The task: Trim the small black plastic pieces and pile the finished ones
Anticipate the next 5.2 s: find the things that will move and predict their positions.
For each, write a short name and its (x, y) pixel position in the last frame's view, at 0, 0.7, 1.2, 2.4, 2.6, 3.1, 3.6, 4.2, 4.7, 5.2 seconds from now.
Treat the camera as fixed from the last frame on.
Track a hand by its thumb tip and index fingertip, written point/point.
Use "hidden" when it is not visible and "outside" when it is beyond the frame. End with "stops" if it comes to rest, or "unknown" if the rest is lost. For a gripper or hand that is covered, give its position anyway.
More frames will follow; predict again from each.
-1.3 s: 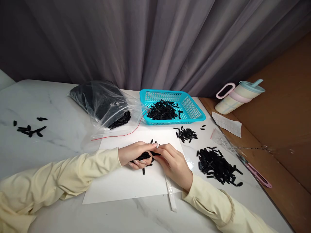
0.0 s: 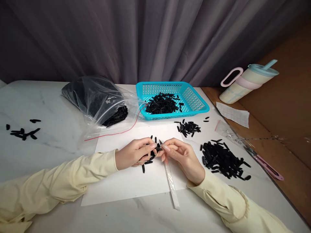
handful of black plastic pieces: (145, 156) (146, 157) (144, 157) (144, 156) (144, 156) (144, 158) (142, 151) stops
left hand: (157, 144)/(154, 152) (157, 145)/(152, 154) (156, 145)/(152, 155) (155, 144)/(152, 153) (155, 145)/(152, 153) (158, 147)/(154, 149) (160, 149)/(156, 148) (162, 150)/(156, 149) (160, 150)/(156, 148) (158, 150)/(158, 148)
right hand: (164, 147)/(163, 149) (158, 153)/(158, 153) (162, 150)/(159, 154) (163, 151)/(161, 150) (162, 151)/(160, 150) (163, 151)/(161, 146) (164, 147)/(163, 148) (165, 147)/(165, 148) (164, 149)/(164, 146) (164, 150)/(164, 148)

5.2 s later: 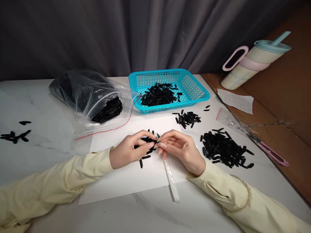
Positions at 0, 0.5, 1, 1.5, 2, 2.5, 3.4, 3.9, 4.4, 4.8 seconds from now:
small black plastic piece: (155, 142) (155, 142) (156, 142) (155, 142) (172, 89) hidden hidden hidden hidden hidden
left hand: (155, 144)/(155, 142) (152, 146)/(155, 141) (150, 147)/(155, 141) (150, 147)/(154, 141) (152, 146)/(154, 137) (149, 151)/(154, 133) (155, 152)/(154, 151) (153, 143)/(151, 151) stops
right hand: (160, 145)/(160, 142) (161, 143)/(161, 141) (162, 140)/(162, 141) (162, 141)/(161, 140) (175, 89)/(176, 89) (146, 146)/(148, 149) (160, 142)/(164, 153) (160, 146)/(164, 153) (161, 146)/(163, 152) (160, 149)/(159, 145)

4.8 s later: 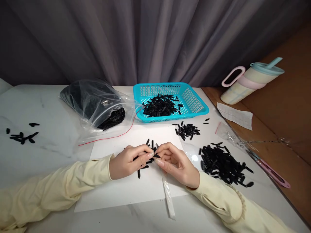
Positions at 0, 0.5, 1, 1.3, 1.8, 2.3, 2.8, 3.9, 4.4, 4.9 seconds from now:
handful of black plastic pieces: (137, 158) (137, 156) (141, 163) (140, 163) (141, 165) (141, 163) (140, 163) stops
small black plastic piece: (156, 156) (155, 157) (163, 156) (155, 155) (155, 158) stops
left hand: (151, 155)/(151, 160) (154, 154)/(152, 162) (155, 154)/(147, 167) (155, 150)/(140, 169) (155, 153)/(144, 168) (154, 151)/(143, 166) (153, 150)/(143, 166) (152, 152)/(145, 167) (152, 151)/(145, 166) (151, 152)/(147, 164)
right hand: (157, 160)/(157, 156) (158, 162)/(151, 149) (158, 158)/(166, 160) (158, 157)/(156, 156) (155, 161)/(153, 160) (157, 155)/(154, 164) (157, 153)/(155, 164) (158, 155)/(156, 164) (158, 155)/(156, 163) (158, 156)/(155, 160)

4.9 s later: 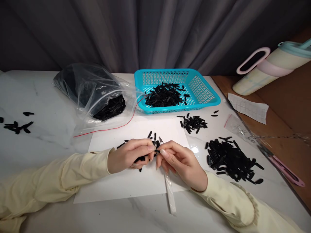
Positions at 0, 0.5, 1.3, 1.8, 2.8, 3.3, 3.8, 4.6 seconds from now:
white-handled craft knife: (167, 177) (167, 177) (183, 174) (213, 181) (207, 138) (211, 142) (215, 144) (221, 138)
left hand: (154, 146)/(150, 159) (154, 146)/(148, 161) (154, 143)/(144, 157) (154, 143)/(145, 157) (157, 145)/(146, 159) (156, 147)/(145, 160) (156, 146)/(145, 160) (156, 146)/(148, 161)
right hand: (162, 150)/(158, 155) (163, 150)/(160, 159) (176, 153)/(164, 145) (189, 144)/(195, 148) (167, 154)/(169, 155) (164, 150)/(168, 158) (164, 149)/(169, 158) (168, 148)/(179, 160)

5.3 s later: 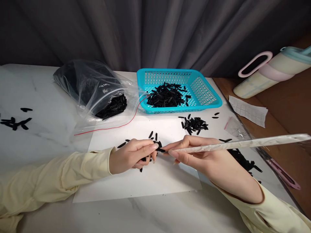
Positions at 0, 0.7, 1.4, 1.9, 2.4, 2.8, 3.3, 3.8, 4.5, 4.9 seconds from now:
white-handled craft knife: (233, 145) (260, 99) (202, 151) (173, 177) stops
handful of black plastic pieces: (143, 159) (139, 151) (139, 153) (138, 159) (145, 163) (145, 163) (143, 164) stops
small black plastic piece: hidden hidden hidden (153, 153) (159, 159) (159, 161) (163, 156) (158, 164) (157, 157) (157, 158)
left hand: (157, 145)/(152, 161) (154, 131)/(153, 150) (154, 131)/(155, 146) (161, 146)/(157, 152) (160, 149)/(150, 169) (160, 153)/(149, 166) (162, 153)/(140, 169) (163, 154)/(143, 173) (162, 149)/(141, 166) (161, 149)/(141, 168)
right hand: (171, 150)/(178, 161) (189, 100)/(188, 106) (138, 159)/(148, 156) (155, 156)/(161, 167) (162, 153)/(166, 172) (163, 158)/(158, 155) (161, 158)/(163, 155) (161, 162)/(165, 166) (162, 157)/(159, 161) (162, 157)/(157, 165)

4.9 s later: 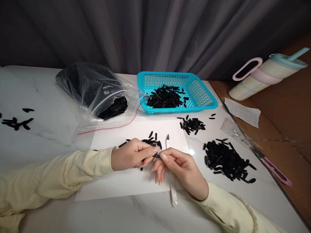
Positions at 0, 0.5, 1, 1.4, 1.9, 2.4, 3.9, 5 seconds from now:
left hand: (161, 147)/(142, 165) (162, 149)/(143, 167) (161, 145)/(143, 166) (161, 146)/(144, 166) (161, 145)/(144, 166) (161, 148)/(145, 167) (160, 149)/(152, 168) (158, 149)/(151, 164)
right hand: (162, 154)/(158, 163) (162, 153)/(160, 161) (163, 153)/(161, 162) (163, 153)/(160, 163) (163, 153)/(159, 163) (164, 154)/(161, 162) (165, 160)/(157, 154) (165, 159)/(160, 157)

